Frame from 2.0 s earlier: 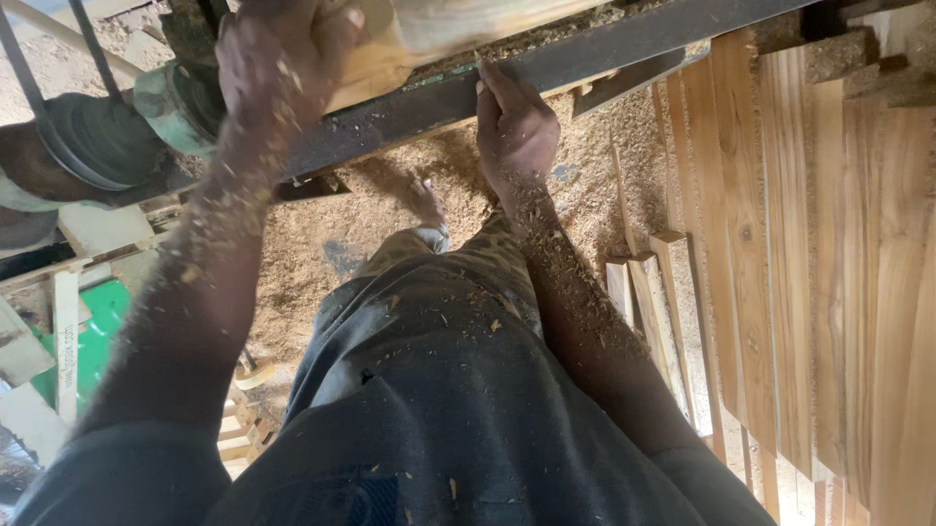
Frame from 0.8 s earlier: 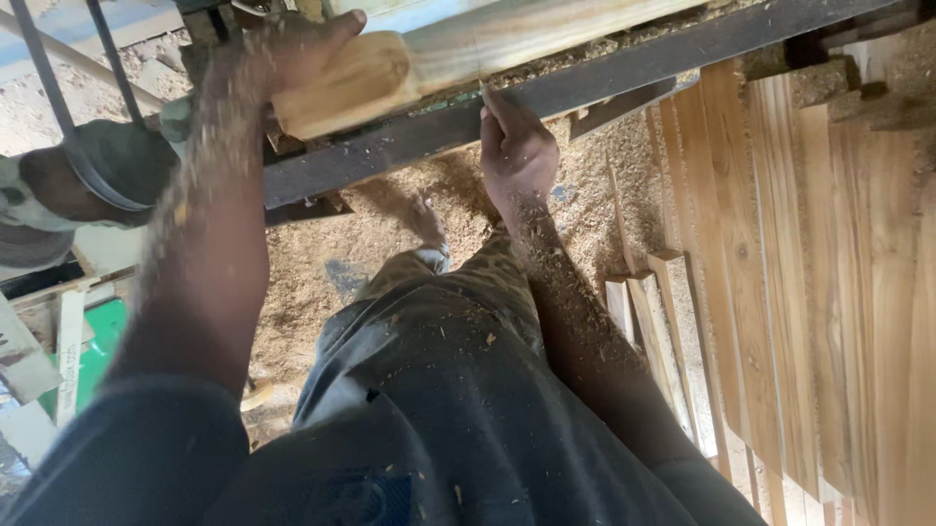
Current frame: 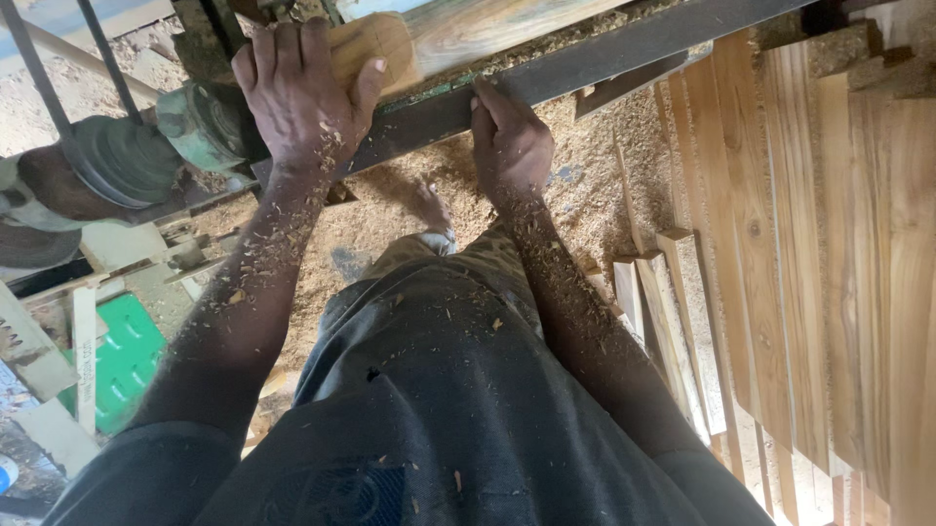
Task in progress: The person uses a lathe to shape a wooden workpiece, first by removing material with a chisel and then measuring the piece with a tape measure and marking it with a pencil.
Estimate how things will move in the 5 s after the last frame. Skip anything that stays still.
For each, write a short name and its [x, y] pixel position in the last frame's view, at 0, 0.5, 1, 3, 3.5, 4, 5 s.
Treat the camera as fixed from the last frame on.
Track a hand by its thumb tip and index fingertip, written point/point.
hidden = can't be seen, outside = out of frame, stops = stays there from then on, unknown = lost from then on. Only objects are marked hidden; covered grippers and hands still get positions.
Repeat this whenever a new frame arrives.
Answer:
long partly turned wooden workpiece: [519, 18] [524, 17] [525, 14] hidden [538, 6] outside [536, 5]
short pencil: [477, 82] [474, 81] [476, 81] [468, 78] [472, 82] [564, 61] [589, 41]
left hand: [367, 65]/[318, 40] [358, 25]/[311, 21] [371, 31]/[334, 6] unknown
right hand: [487, 91]/[477, 81] [486, 93]/[480, 78] [489, 92]/[481, 82] [480, 89]/[474, 73] [485, 89]/[476, 79] [565, 76]/[560, 58] [599, 47]/[593, 36]

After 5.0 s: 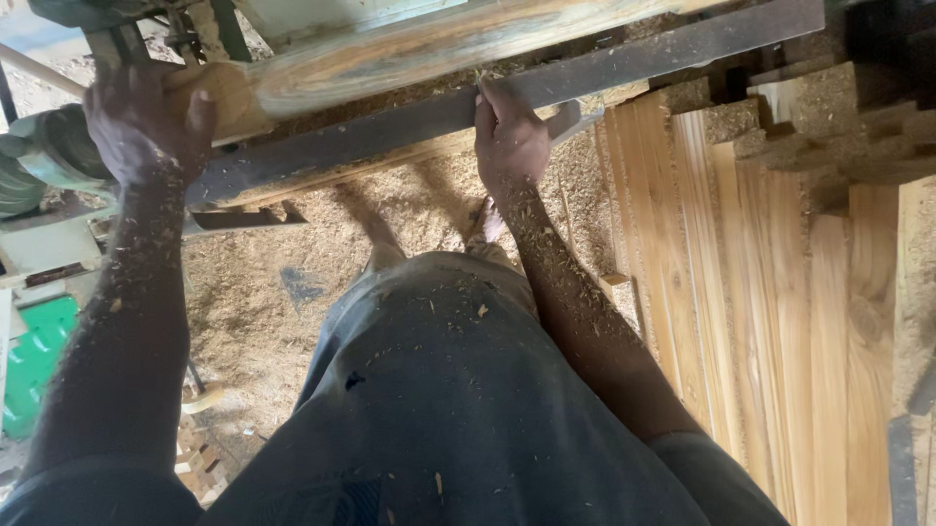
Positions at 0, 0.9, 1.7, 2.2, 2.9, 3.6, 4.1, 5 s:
long partly turned wooden workpiece: [446, 47] [438, 51] [462, 52] [470, 53] [507, 55] [498, 62] [515, 60] [500, 69]
short pencil: [481, 83] [481, 79] [495, 80] [651, 70] [653, 64] [652, 70] [636, 76] [665, 78]
left hand: [190, 96]/[164, 96] [191, 65]/[176, 64] [199, 74]/[196, 79] [189, 101]/[183, 95] [411, 54]/[381, 81] [408, 31]/[366, 64] [415, 68]/[381, 83] [414, 29]/[383, 69]
right hand: [490, 89]/[486, 79] [493, 86]/[488, 72] [507, 89]/[504, 74] [655, 82]/[657, 62] [663, 76]/[656, 62] [663, 79]/[660, 63] [662, 74]/[649, 73] [675, 83]/[670, 67]

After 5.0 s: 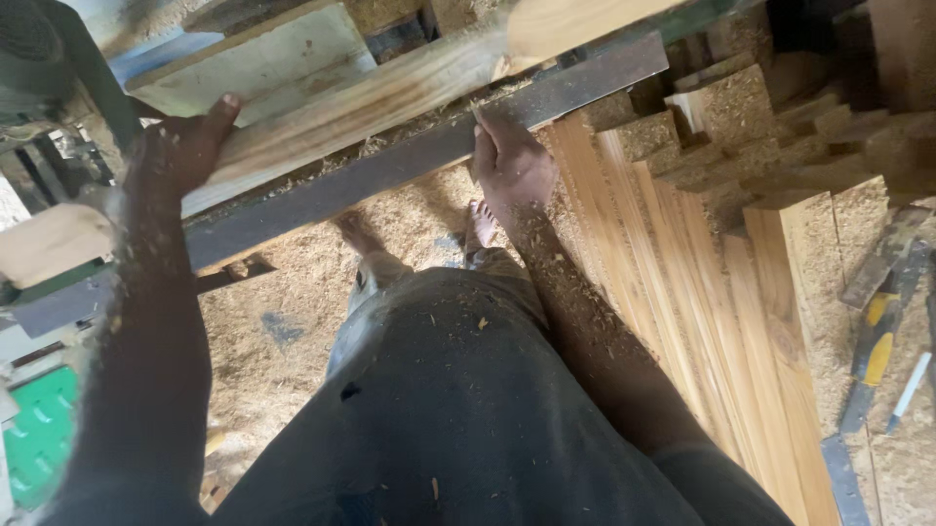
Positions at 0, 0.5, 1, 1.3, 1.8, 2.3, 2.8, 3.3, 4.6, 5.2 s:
short pencil: [477, 113] [475, 100] [475, 108] [476, 101] [471, 99] [479, 103] [484, 106] [482, 91] [495, 111] [493, 108]
left hand: [225, 101]/[222, 137] [214, 125]/[206, 164] [220, 171]/[200, 160] [215, 113]/[207, 153] [214, 139]/[202, 161] [232, 95]/[208, 141] [206, 123]/[204, 175] [193, 129]/[200, 151] [207, 138]/[201, 164] [222, 104]/[202, 164]

